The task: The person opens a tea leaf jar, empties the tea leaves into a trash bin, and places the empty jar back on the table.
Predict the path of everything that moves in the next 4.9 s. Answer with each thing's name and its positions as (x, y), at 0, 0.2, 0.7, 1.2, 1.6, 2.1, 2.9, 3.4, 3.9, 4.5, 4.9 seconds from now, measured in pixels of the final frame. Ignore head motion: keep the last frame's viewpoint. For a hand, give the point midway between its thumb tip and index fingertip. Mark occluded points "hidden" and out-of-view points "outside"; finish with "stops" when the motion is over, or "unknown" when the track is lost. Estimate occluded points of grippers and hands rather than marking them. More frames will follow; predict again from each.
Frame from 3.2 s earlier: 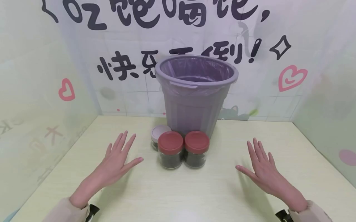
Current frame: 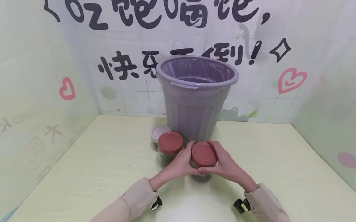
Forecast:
left hand: (195, 156) (195, 160) (196, 163) stops

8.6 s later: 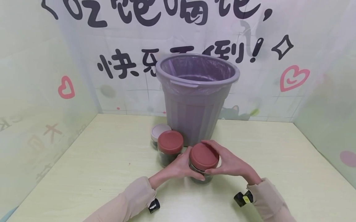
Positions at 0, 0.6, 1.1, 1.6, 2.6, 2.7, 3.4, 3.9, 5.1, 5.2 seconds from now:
clear tea jar: (202, 169) (202, 169) (202, 169) (202, 169) (202, 166) (203, 165) (203, 166) (203, 166) (185, 132) (176, 125)
red jar lid: (204, 155) (203, 155) (203, 155) (204, 154) (222, 146) (222, 147) stops
left hand: (196, 164) (196, 163) (196, 164) (196, 164) (195, 164) (195, 164) (195, 165) (196, 167) (182, 132) (173, 122)
right hand: (197, 156) (195, 154) (194, 156) (197, 153) (217, 146) (216, 148) (214, 149) (213, 147) (231, 103) (233, 96)

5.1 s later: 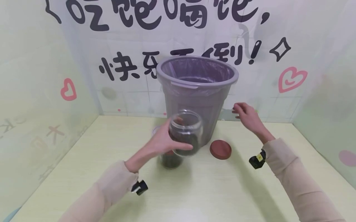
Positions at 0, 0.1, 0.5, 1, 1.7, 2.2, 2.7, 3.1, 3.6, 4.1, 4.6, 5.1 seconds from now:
clear tea jar: (186, 133) (177, 125) (146, 92) (146, 60) (160, 47) (167, 48) (170, 49) (173, 45) (178, 43) (179, 41) (181, 42) (184, 42)
left hand: (183, 132) (174, 123) (144, 91) (140, 62) (155, 49) (163, 49) (163, 46) (168, 41) (172, 39) (176, 37) (180, 39) (185, 39)
right hand: (230, 104) (232, 97) (234, 78) (224, 74) (226, 77) stops

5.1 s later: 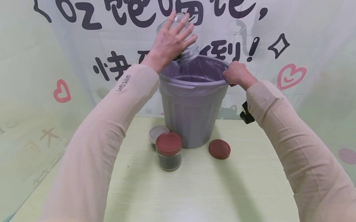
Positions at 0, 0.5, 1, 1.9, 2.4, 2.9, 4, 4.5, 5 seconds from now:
clear tea jar: (180, 39) (182, 41) (184, 43) (189, 56) (187, 59) (190, 58) (187, 52) (184, 51) (175, 50)
left hand: (180, 36) (187, 38) (187, 41) (187, 51) (189, 60) (184, 61) (183, 51) (186, 51) (170, 48)

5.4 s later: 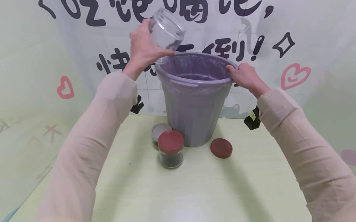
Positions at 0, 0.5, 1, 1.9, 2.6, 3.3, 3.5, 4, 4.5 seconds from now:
clear tea jar: (165, 35) (132, 53) (134, 94) (185, 128) (211, 142) (214, 152) stops
left hand: (160, 38) (132, 51) (131, 92) (182, 129) (207, 143) (210, 150) (208, 151) stops

